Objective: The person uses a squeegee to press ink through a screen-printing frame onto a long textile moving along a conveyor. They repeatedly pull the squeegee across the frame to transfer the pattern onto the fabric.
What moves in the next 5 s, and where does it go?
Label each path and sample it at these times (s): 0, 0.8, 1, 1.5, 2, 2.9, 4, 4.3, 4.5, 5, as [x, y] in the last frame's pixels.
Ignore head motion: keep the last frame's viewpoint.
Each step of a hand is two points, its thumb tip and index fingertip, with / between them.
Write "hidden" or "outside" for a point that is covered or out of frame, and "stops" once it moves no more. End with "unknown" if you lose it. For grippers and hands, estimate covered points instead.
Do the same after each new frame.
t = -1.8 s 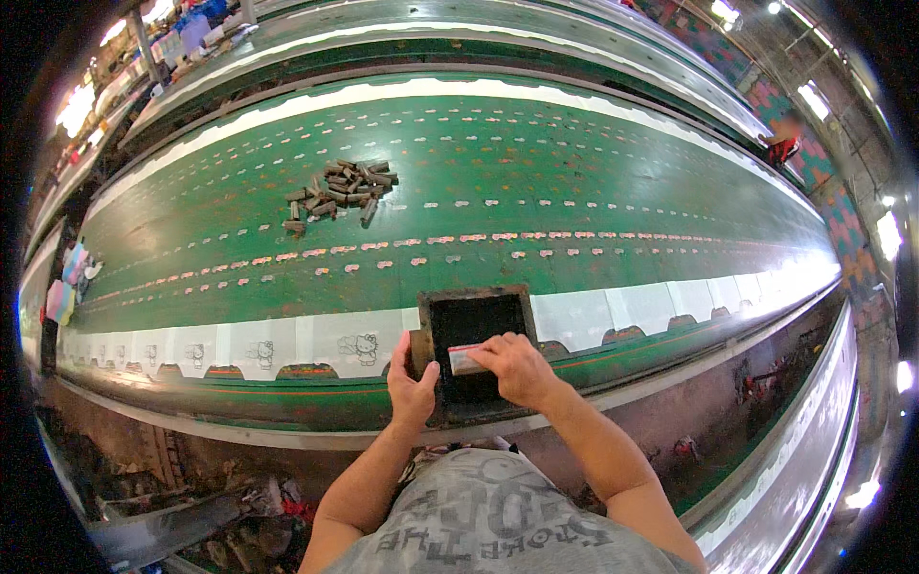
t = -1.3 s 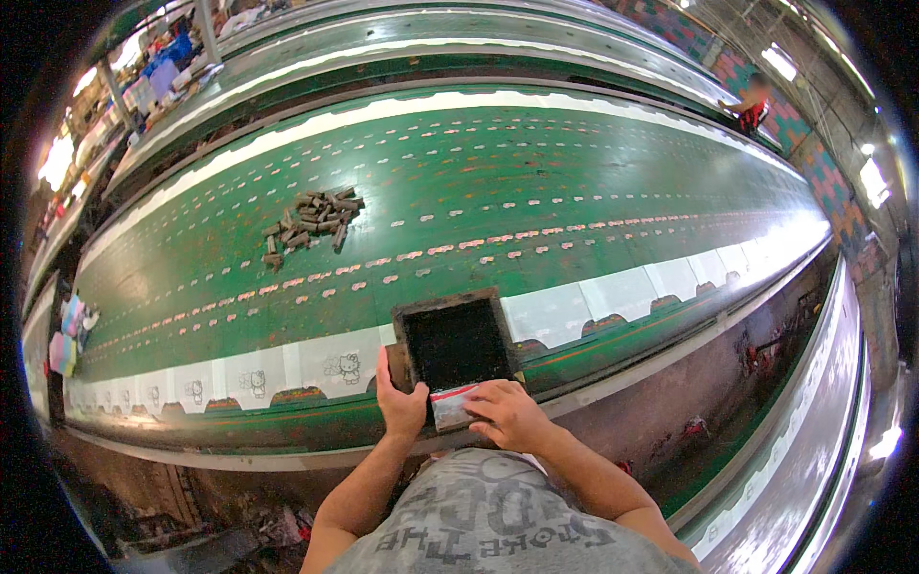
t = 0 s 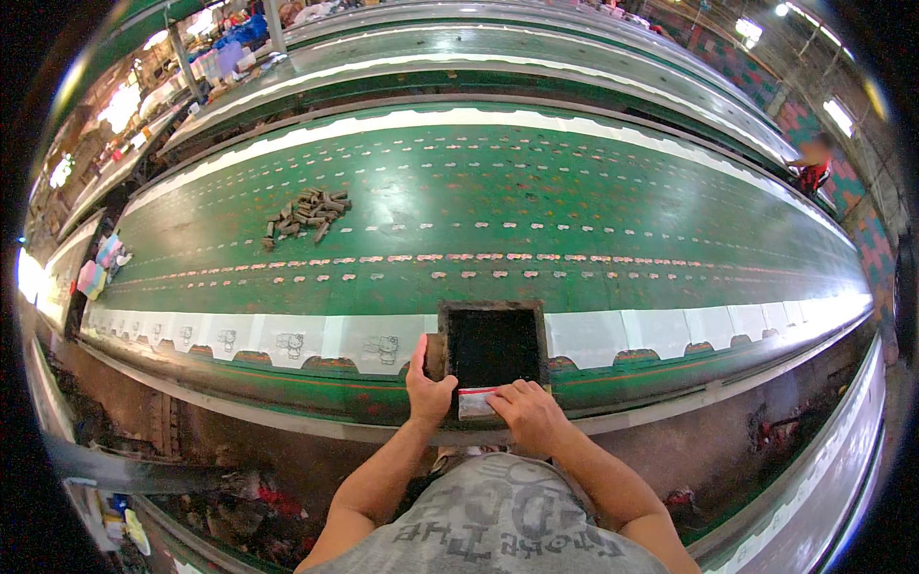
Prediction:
wooden screen-printing frame: [492, 362] [491, 365] [494, 362] [492, 363] [548, 356] [591, 354] [589, 357] [592, 359] [590, 356] [647, 350]
red-edged squeegee: [488, 402] [488, 351] [491, 382] [489, 406] [550, 404] [595, 392] [590, 376] [593, 399] [597, 397] [649, 390]
left hand: [449, 375]/[425, 335] [448, 370]/[428, 341] [448, 372]/[429, 341] [451, 381]/[425, 341] [503, 379]/[478, 336] [552, 375]/[528, 334] [551, 368]/[530, 338] [555, 373]/[530, 338] [554, 376]/[529, 335] [613, 371]/[593, 331]
right hand: [507, 417]/[493, 400] [510, 359]/[489, 348] [513, 394]/[492, 380] [510, 420]/[512, 397] [585, 408]/[590, 389] [609, 404]/[594, 392] [609, 384]/[589, 372] [603, 414]/[593, 397] [615, 408]/[619, 387] [675, 394]/[679, 378]

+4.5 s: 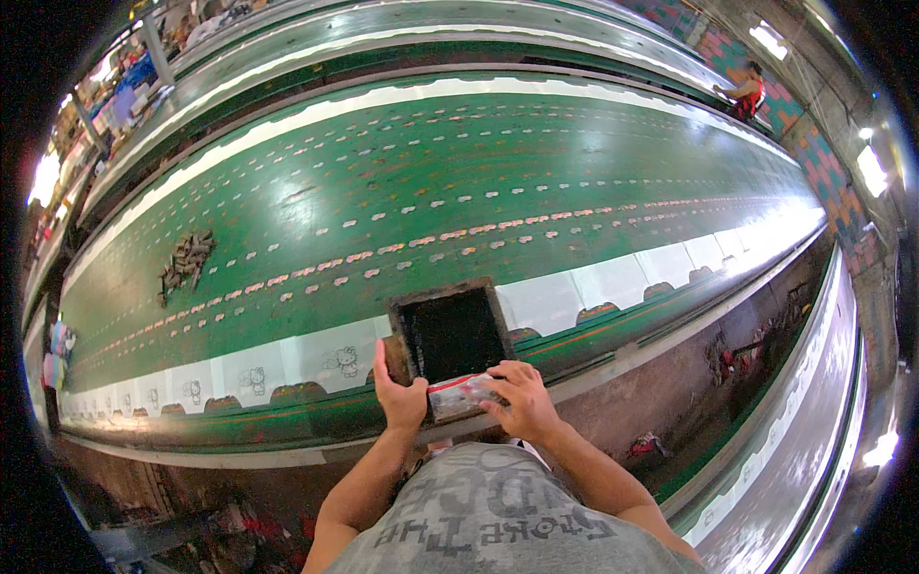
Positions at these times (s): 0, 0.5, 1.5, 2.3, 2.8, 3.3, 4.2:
wooden screen-printing frame: [454, 349] [523, 330] [552, 319] [551, 322] [554, 321] [587, 309] [616, 301]
red-edged squeegee: [462, 396] [533, 374] [558, 342] [559, 338] [568, 363] [599, 351] [632, 328]
left hand: [416, 377]/[379, 340] [485, 359]/[447, 322] [517, 339]/[483, 311] [512, 340]/[484, 316] [523, 346]/[487, 316] [557, 338]/[527, 303] [590, 318]/[564, 295]
right hand: [488, 404]/[486, 381] [572, 371]/[573, 353] [577, 339]/[565, 336] [579, 342]/[555, 334] [586, 371]/[580, 352] [628, 347]/[628, 332] [646, 329]/[633, 324]

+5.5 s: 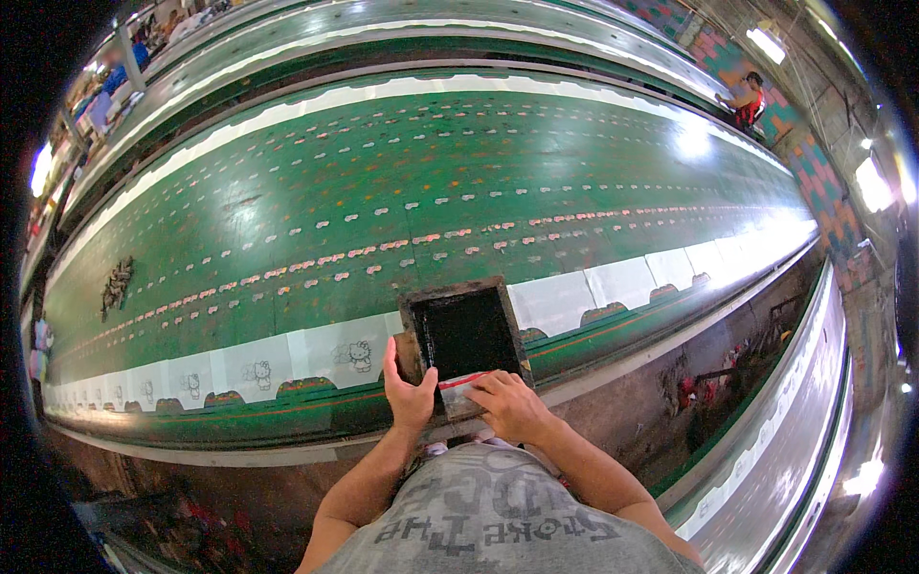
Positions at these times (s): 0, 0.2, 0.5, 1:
wooden screen-printing frame: [465, 347] [460, 345] [494, 334] [556, 320]
red-edged squeegee: [470, 396] [471, 393] [505, 384] [564, 364]
left hand: [427, 371]/[391, 337] [424, 375]/[387, 337] [456, 368]/[419, 326] [518, 349]/[484, 314]
right hand: [483, 415]/[469, 393] [501, 391]/[501, 370] [544, 376]/[545, 358] [593, 365]/[594, 347]

